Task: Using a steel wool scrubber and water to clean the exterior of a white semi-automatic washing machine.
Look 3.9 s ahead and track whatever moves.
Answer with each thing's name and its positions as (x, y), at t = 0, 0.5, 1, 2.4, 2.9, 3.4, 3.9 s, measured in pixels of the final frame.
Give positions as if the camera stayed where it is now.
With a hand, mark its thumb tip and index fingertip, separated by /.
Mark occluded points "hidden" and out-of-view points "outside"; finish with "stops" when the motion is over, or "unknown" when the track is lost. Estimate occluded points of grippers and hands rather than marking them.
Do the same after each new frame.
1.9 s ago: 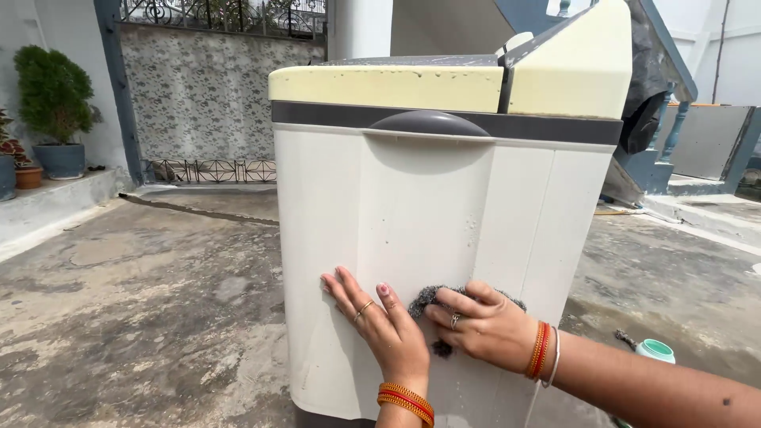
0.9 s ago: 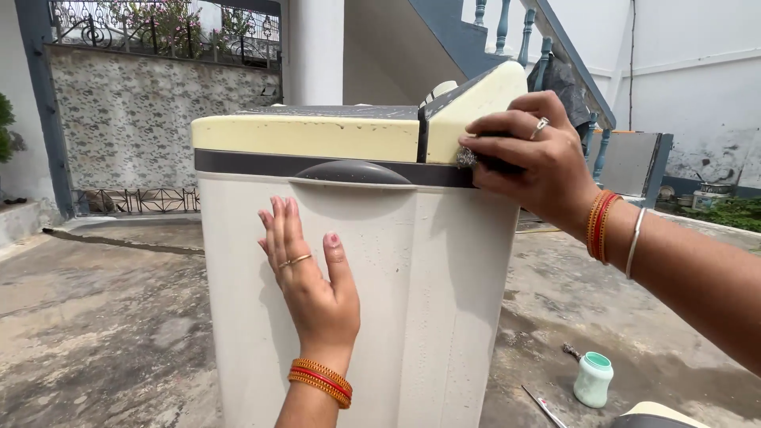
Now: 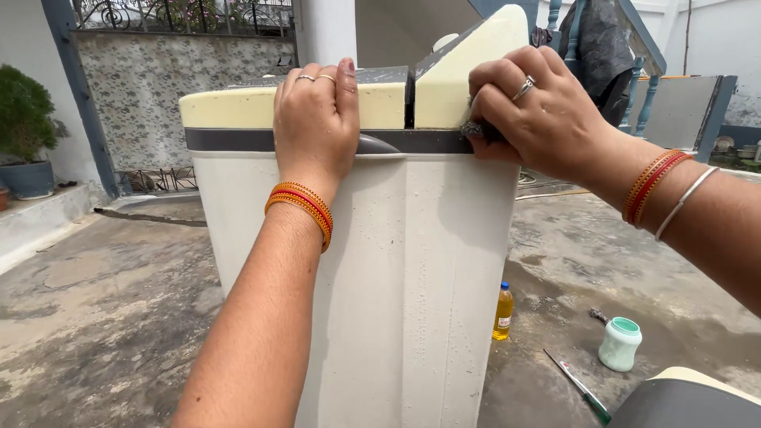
steel wool scrubber: (483, 130) (545, 98) (490, 163) (517, 83) (448, 97) (454, 290) (468, 378)
left hand: (346, 65)/(344, 93) (398, 85)/(387, 69) (451, 160)/(471, 118) (399, 52)/(385, 104) (407, 67)/(397, 112) (398, 78)/(380, 116) unknown
right hand: (458, 128)/(465, 103) (506, 117)/(538, 99) (474, 176)/(470, 154) (442, 156)/(432, 142) (438, 80)/(442, 77) (415, 305)/(409, 297) (444, 405)/(431, 395)

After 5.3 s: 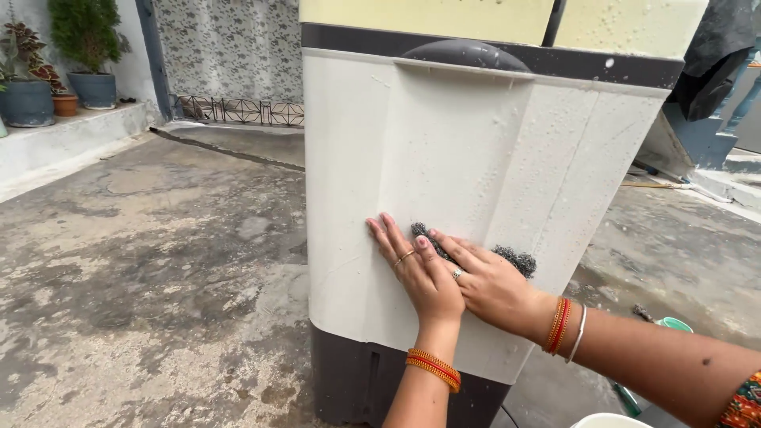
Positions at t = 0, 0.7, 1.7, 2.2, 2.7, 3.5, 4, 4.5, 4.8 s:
steel wool scrubber: (473, 252) hidden (454, 25) (316, 25) (491, 183) (484, 112) (494, 167) (511, 196) (474, 386)
left hand: (425, 235)/(391, 207) (338, 264)/(326, 262) (343, 251)/(323, 243) (331, 244)/(319, 240) (338, 252)/(317, 245) (339, 268)/(322, 264) (374, 272)/(347, 257) (431, 318)/(417, 282) (437, 326)/(433, 290)
right hand: (454, 275)/(430, 251) (355, 263)/(329, 245) (438, 41)/(424, 3) (331, 63)/(321, 39) (486, 227)/(471, 188) (480, 149)/(467, 111) (489, 198)/(482, 164) (509, 251)/(492, 233) (502, 403)/(478, 388)

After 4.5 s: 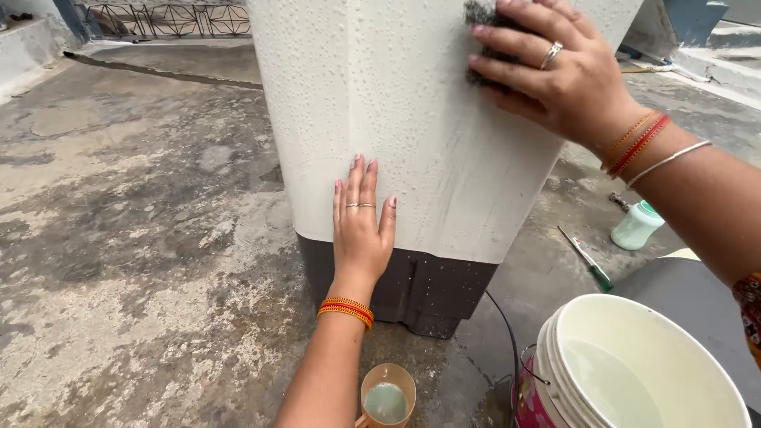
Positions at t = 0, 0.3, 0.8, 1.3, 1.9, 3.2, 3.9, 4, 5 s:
steel wool scrubber: (487, 38) (441, 262) (422, 104) hidden hidden (515, 136) (405, 281) (394, 265) hidden
left hand: (395, 201)/(378, 163) (402, 209)/(395, 171) (270, 206)/(257, 200) (239, 239)/(257, 225) (227, 272)/(256, 259) (312, 232)/(300, 237) (368, 251)/(370, 252) (375, 258)/(376, 258) (402, 264)/(411, 267)
right hand: (482, 115)/(463, 92) (469, 274)/(445, 264) (418, 142)/(413, 103) (299, 138)/(262, 102) (223, 167)/(214, 144) (492, 181)/(483, 154) (430, 288)/(407, 278) (423, 280)/(400, 270) (429, 301)/(408, 276)

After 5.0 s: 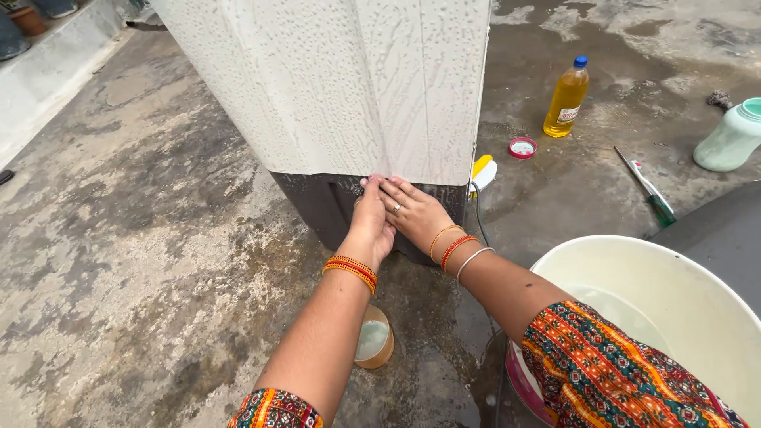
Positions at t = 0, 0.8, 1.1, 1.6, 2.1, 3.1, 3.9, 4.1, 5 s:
steel wool scrubber: hidden (396, 208) (346, 139) (357, 182) (365, 198) (365, 212) (312, 194) (331, 206) (338, 227)
left hand: (368, 183)/(384, 185) (389, 196)/(388, 196) (356, 155)/(339, 125) (348, 195)/(346, 176) (356, 206)/(358, 191) (351, 216)/(354, 200) (298, 198)/(296, 182) (317, 210)/(319, 196) (341, 230)/(339, 224)
right hand: (393, 220)/(370, 195) (398, 219)/(379, 191) (360, 166)/(346, 142) (354, 209)/(362, 189) (362, 213)/(372, 197) (353, 236)/(371, 218) (313, 220)/(320, 198) (325, 227)/(339, 210) (337, 255)/(324, 220)

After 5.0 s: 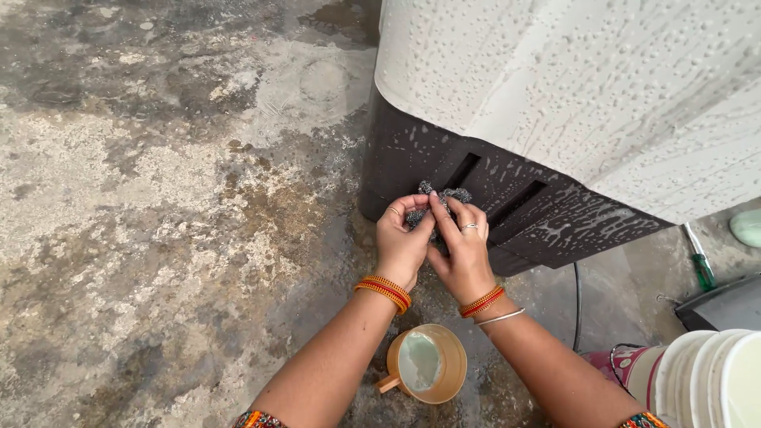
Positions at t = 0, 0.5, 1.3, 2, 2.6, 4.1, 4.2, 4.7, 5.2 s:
steel wool scrubber: (435, 204) (451, 193) (476, 174) (550, 172) (640, 204) (421, 233) (410, 182) (426, 186) (420, 189)
left hand: (433, 207)/(428, 196) (374, 172)/(384, 169) (385, 172)/(368, 165) (405, 172)/(393, 167) (441, 180)/(439, 175) (436, 220)/(401, 211) (434, 184)/(394, 169) (430, 188)/(408, 172) (417, 200)/(414, 184)
right hand: (431, 244)/(432, 195) (414, 233)/(401, 209) (488, 213)/(470, 192) (543, 204)/(527, 183) (575, 212)/(615, 202) (449, 206)/(418, 220) (438, 198)/(422, 196) (436, 200)/(442, 199) (417, 207)/(416, 204)

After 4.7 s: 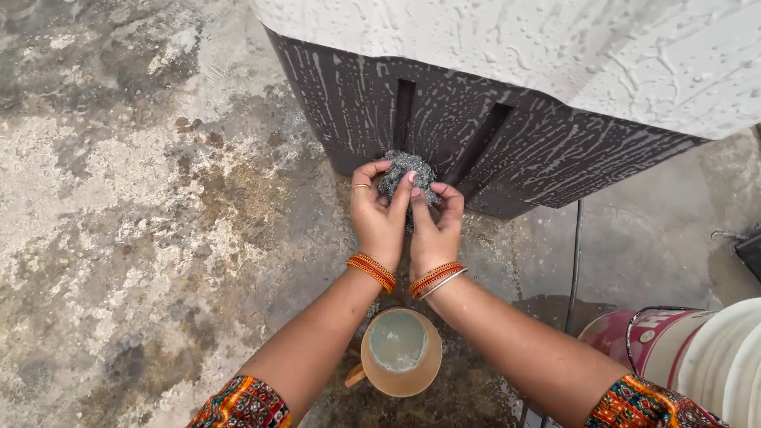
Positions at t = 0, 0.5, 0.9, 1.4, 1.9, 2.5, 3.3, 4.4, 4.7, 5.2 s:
steel wool scrubber: (407, 176) (402, 179) (396, 196) (317, 168) (394, 186) (417, 181) (412, 199) (448, 182) (441, 181) (497, 231)
left hand: (408, 179)/(382, 163) (397, 193)/(391, 176) (393, 206)/(389, 186) (337, 175)/(315, 174) (383, 175)/(356, 180) (426, 179)/(401, 180) (427, 201)/(404, 201) (457, 177)/(425, 186) (456, 188)/(425, 179) (480, 212)/(487, 220)
right hand: (422, 190)/(430, 187) (405, 198)/(404, 195) (403, 209)/(401, 209) (403, 209)/(396, 197) (420, 234)/(416, 233) (429, 229)/(424, 226) (459, 243)/(452, 240) (496, 281)/(488, 277) (488, 286)/(481, 281) (490, 232)/(508, 219)

